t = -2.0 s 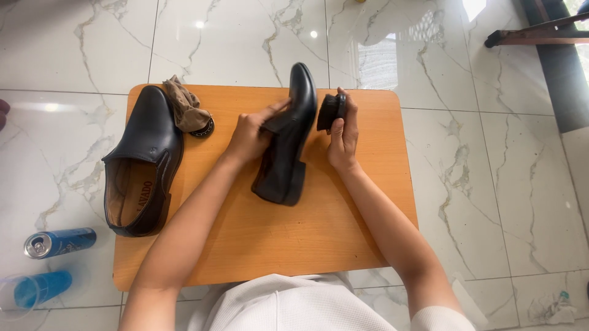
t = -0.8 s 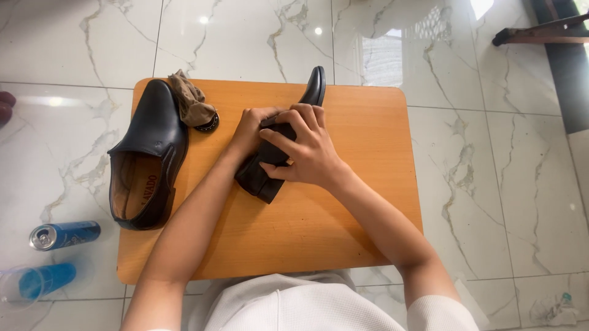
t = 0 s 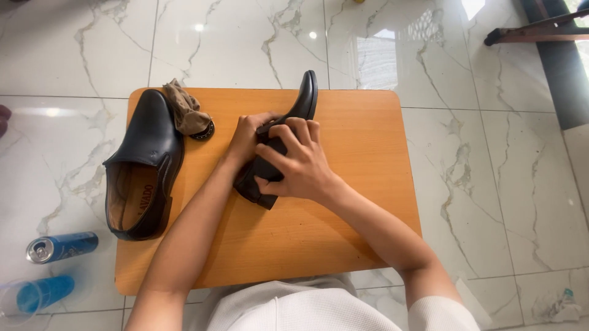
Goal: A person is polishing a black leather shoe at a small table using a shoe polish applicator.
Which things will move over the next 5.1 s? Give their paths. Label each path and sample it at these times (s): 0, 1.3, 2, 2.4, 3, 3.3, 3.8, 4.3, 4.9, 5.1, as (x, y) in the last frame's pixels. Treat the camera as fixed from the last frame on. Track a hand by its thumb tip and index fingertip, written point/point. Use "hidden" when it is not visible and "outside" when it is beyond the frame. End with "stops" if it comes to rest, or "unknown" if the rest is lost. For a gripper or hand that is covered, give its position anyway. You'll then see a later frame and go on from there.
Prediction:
black shoe polish brush: (272, 156) (261, 176) (261, 165) (254, 169) (277, 144) (266, 159) (273, 145) (255, 176) (278, 140) (274, 149)
left hand: (279, 127)/(288, 124) (275, 133)/(291, 121) (278, 130)/(287, 129) (281, 130)/(282, 133) (278, 130)/(280, 133) (281, 133)/(281, 133) (280, 130)/(280, 133) (281, 131)/(283, 134) (285, 140)/(278, 132) (280, 134)/(276, 136)
right hand: (251, 183)/(254, 157) (248, 196)/(246, 172) (244, 188)/(246, 161) (234, 196)/(236, 168) (251, 177)/(253, 141) (250, 187)/(248, 153) (249, 177)/(251, 142) (240, 202)/(235, 170) (258, 172)/(256, 130) (259, 171)/(259, 128)

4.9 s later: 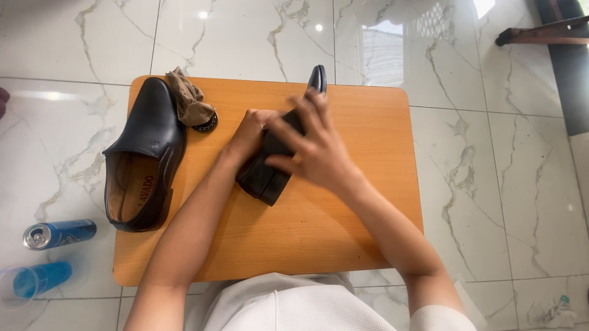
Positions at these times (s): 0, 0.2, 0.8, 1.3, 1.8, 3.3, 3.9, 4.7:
black leather shoe: (285, 138) (286, 137) (286, 139) (286, 143) (285, 150) (293, 154) (289, 137) (287, 134)
black shoe polish brush: (284, 136) (280, 145) (270, 161) (312, 106) (317, 117) (285, 161) (272, 153) (261, 182)
left hand: (290, 135)/(284, 127) (286, 129)/(281, 131) (284, 126)/(279, 132) (278, 133)/(273, 135) (281, 140)/(285, 142) (278, 147)/(282, 148) (284, 126)/(284, 127) (276, 127)/(281, 128)
right hand: (262, 168)/(262, 125) (264, 167)/(266, 123) (257, 188)/(249, 144) (287, 137)/(293, 99) (303, 140)/(299, 102) (282, 198)/(269, 148) (259, 182)/(256, 137) (257, 210)/(240, 166)

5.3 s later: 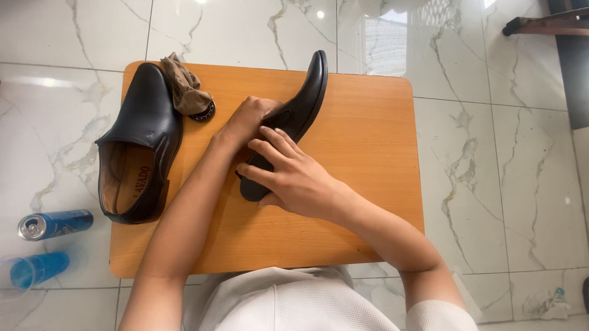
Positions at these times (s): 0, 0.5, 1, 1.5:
black leather shoe: (287, 123) (287, 129) (290, 98) (273, 101)
black shoe polish brush: (259, 174) (317, 86) (324, 96) (311, 115)
left hand: (277, 120)/(278, 122) (274, 123)/(277, 122) (268, 104)/(255, 78) (254, 89)/(263, 83)
right hand: (262, 200)/(242, 155) (292, 113)/(310, 72) (336, 85)/(324, 81) (323, 116)/(309, 101)

